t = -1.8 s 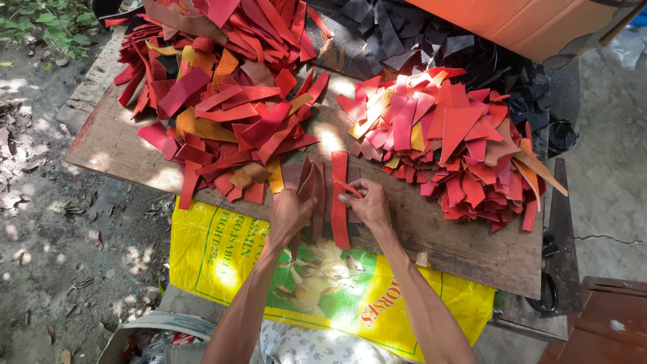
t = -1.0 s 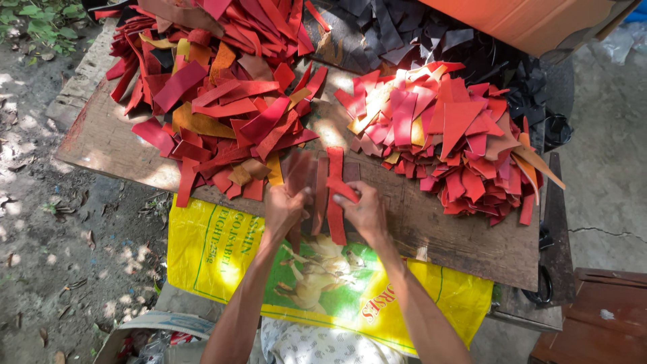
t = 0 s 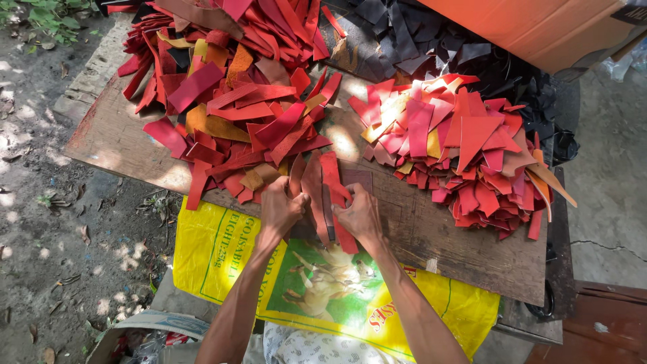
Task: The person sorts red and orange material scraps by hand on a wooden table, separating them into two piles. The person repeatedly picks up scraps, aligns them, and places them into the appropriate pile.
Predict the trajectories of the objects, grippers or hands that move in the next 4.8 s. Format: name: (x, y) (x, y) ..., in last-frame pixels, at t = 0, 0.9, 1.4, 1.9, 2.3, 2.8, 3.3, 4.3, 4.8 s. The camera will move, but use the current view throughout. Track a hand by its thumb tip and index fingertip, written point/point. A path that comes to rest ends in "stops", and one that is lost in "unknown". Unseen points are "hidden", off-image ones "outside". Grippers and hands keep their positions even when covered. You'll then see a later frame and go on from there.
long red leather strip: (338, 202) (361, 200) (327, 206) (336, 203) (343, 204) (356, 213) outside hidden hidden
short red leather scrap: (341, 192) (380, 184) (342, 183) (347, 180) (356, 188) (377, 186) hidden hidden hidden
curved brown leather strip: (315, 197) (331, 209) (331, 209) (331, 209) (331, 209) hidden hidden hidden hidden
brown leather strip: (296, 182) (295, 194) (300, 199) (301, 195) (313, 197) (346, 213) hidden hidden hidden
left hand: (304, 196)/(297, 190) (291, 185)/(302, 186) (298, 193)/(306, 192) (301, 187)/(299, 194) (311, 189)/(303, 189) (336, 208)/(339, 203) (328, 206)/(327, 196) (319, 215)/(313, 186) (331, 225)/(325, 189)
right hand: (335, 205)/(346, 190) (362, 195)/(363, 197) (323, 204)/(335, 190) (333, 198)/(339, 190) (343, 198)/(352, 194) (363, 206)/(356, 200) outside (354, 219)/(353, 191) (344, 229)/(345, 194)

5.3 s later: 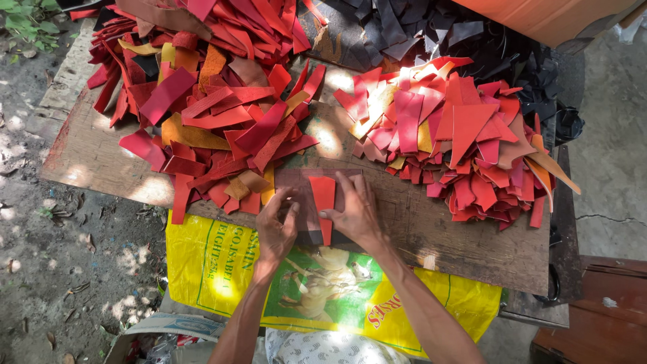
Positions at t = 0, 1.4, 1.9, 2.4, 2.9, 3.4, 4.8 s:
red tapered leather wedge: (323, 204) (422, 135) stops
flared red leather scrap: hidden (301, 175) (312, 173) (309, 210) (328, 215) (340, 218) (448, 143)
narrow red leather scrap: hidden (319, 163) (337, 157) (336, 199) (342, 211) (346, 213) (463, 138)
crimson leather scrap: (262, 127) (209, 129) (252, 163) (288, 191) (302, 203) (339, 174) hidden
tapered brown leather strip: hidden (284, 121) (284, 121) (284, 121) (284, 121) (284, 121) (323, 208)
left hand: (296, 205)/(293, 190) (228, 144)/(225, 136) (314, 186)/(297, 174) (301, 212)/(296, 210) (325, 218)/(322, 217) (332, 182)/(356, 179) (300, 138)/(300, 137)
right hand: (326, 211)/(338, 180) (330, 140)/(328, 128) (338, 177)/(346, 170) (338, 207)/(344, 197) (345, 213)/(346, 210) (344, 203)/(343, 193) (329, 214)/(337, 194)

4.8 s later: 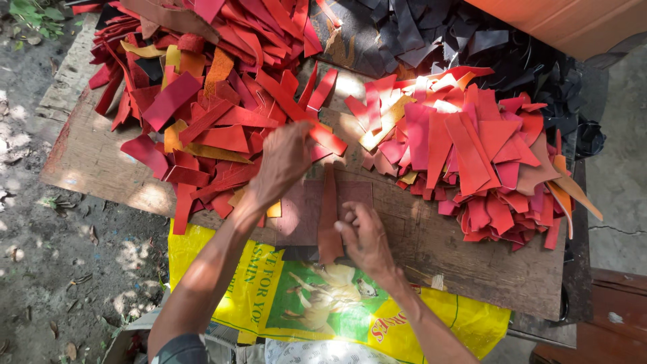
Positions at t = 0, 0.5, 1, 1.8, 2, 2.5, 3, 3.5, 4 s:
tapered brown leather strip: (329, 214) (326, 211) (350, 207) (353, 214) (350, 217) (355, 224) (345, 218) stops
long straight red leather strip: (300, 112) (289, 85) (320, 218) (332, 220) (342, 218) (320, 209) (325, 214) stops
left hand: (307, 143)/(307, 142) (318, 117)/(325, 105) (320, 193)/(316, 189) (328, 198)/(328, 188) (338, 204)/(340, 194) (315, 185)/(313, 172) (303, 212)/(302, 203) (291, 223)/(290, 216) (290, 224)/(289, 217)
right hand: (336, 226)/(345, 205) (325, 234)/(338, 220) (356, 220)/(365, 212) (357, 227)/(359, 223) (353, 225)/(354, 221) (358, 233)/(364, 211) (363, 230)/(363, 221) (366, 235)/(364, 230) (364, 236)/(364, 231)

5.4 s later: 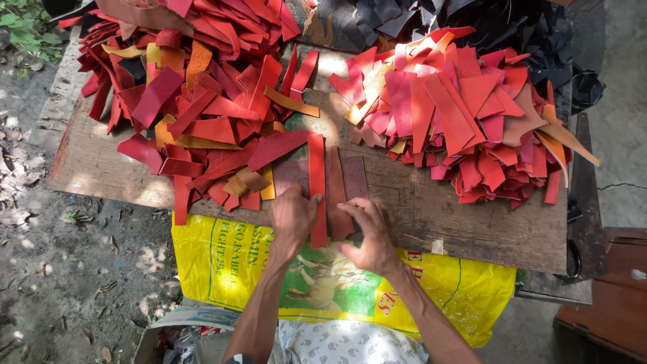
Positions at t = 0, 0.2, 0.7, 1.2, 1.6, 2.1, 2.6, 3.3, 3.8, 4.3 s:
left hand: (322, 196)/(306, 198) (317, 188)/(307, 193) (286, 190)/(285, 184) (286, 190)/(288, 186) (284, 191)/(286, 187) (284, 191)/(287, 188) (309, 195)/(296, 191) (322, 215)/(326, 209) (312, 208)/(311, 197) (255, 146)/(252, 137)
right hand: (337, 245)/(342, 208) (326, 248)/(333, 209) (326, 253)/(330, 212) (351, 218)/(353, 206) (355, 217)/(354, 205) (331, 205)/(346, 176) (330, 206)/(344, 177) (333, 200)/(336, 187) unknown

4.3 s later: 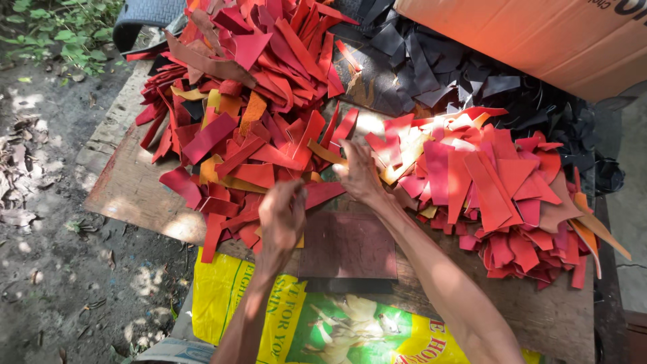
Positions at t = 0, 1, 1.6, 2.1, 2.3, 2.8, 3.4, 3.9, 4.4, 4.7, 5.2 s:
narrow tan leather strip: (328, 155) (400, 244) (366, 247) (366, 247) (366, 247) (363, 248) (405, 266) (417, 263) (417, 253) stops
pointed crimson leather scrap: (321, 193) (321, 193) (378, 236) (382, 238) (381, 239) (377, 235) (416, 262) (428, 266) (429, 257) stops
wide red leather strip: (307, 140) (327, 217) (342, 251) (343, 252) (343, 252) (342, 253) (344, 256) (370, 250) (370, 260) (374, 260) (374, 255)
left hand: (303, 194)/(301, 186) (322, 228)/(321, 221) (336, 257)/(333, 256) (340, 255)/(330, 256) (340, 254)/(329, 258) (341, 254)/(326, 259) (334, 280)/(335, 249) (357, 271)/(349, 257) (367, 226)/(378, 214) (366, 219)/(375, 203) (365, 267)/(366, 240)
right hand: (333, 172)/(338, 148) (394, 250)/(390, 240) (384, 248)/(386, 231) (376, 255)/(386, 237) (374, 251)/(391, 229) (358, 251)/(386, 220) (402, 262)/(423, 235) (410, 275)/(425, 257) (393, 283)/(393, 275) (378, 299)/(383, 281) (378, 300)/(382, 282)

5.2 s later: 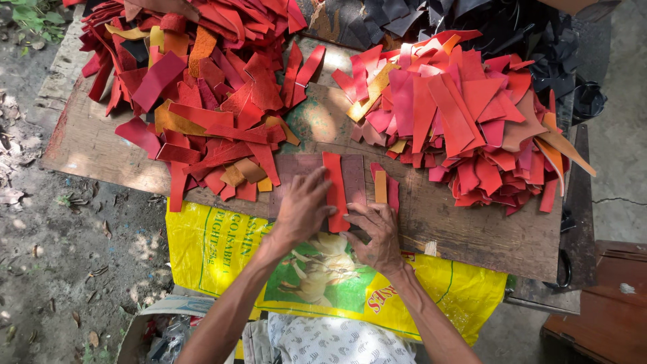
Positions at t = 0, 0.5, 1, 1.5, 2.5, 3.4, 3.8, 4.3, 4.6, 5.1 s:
narrow tan leather strip: (380, 189) (381, 193) (381, 202) (340, 202) (352, 187) (470, 83) stops
pointed crimson leather scrap: (392, 192) (391, 192) (392, 199) (354, 198) (367, 177) (489, 89) stops
wide red leather strip: (335, 192) (335, 193) (334, 198) (323, 187) (335, 162) (476, 107) stops
broad red leather scrap: hidden hidden hidden hidden hidden (223, 71) (261, 172) (251, 173) stops
notched red leather scrap: hidden hidden hidden hidden hidden hidden (285, 131) (309, 117) (327, 159) (330, 203)
left hand: (330, 207)/(329, 180) (344, 206)/(321, 175) (337, 196)/(327, 193) (342, 202)/(329, 183) (339, 179)/(351, 173) (249, 98)/(245, 89) (269, 169)/(275, 160) (306, 138)/(290, 104) (323, 161)/(303, 125) (323, 211)/(333, 181)
right hand: (344, 238)/(347, 220) (378, 204)/(406, 178) (375, 204)/(380, 190) (348, 207)/(350, 201) (356, 183)/(367, 159) (332, 137)/(331, 111) (296, 130)/(291, 105) (318, 109)/(318, 102) (337, 136)/(337, 130) (347, 179)/(341, 175)

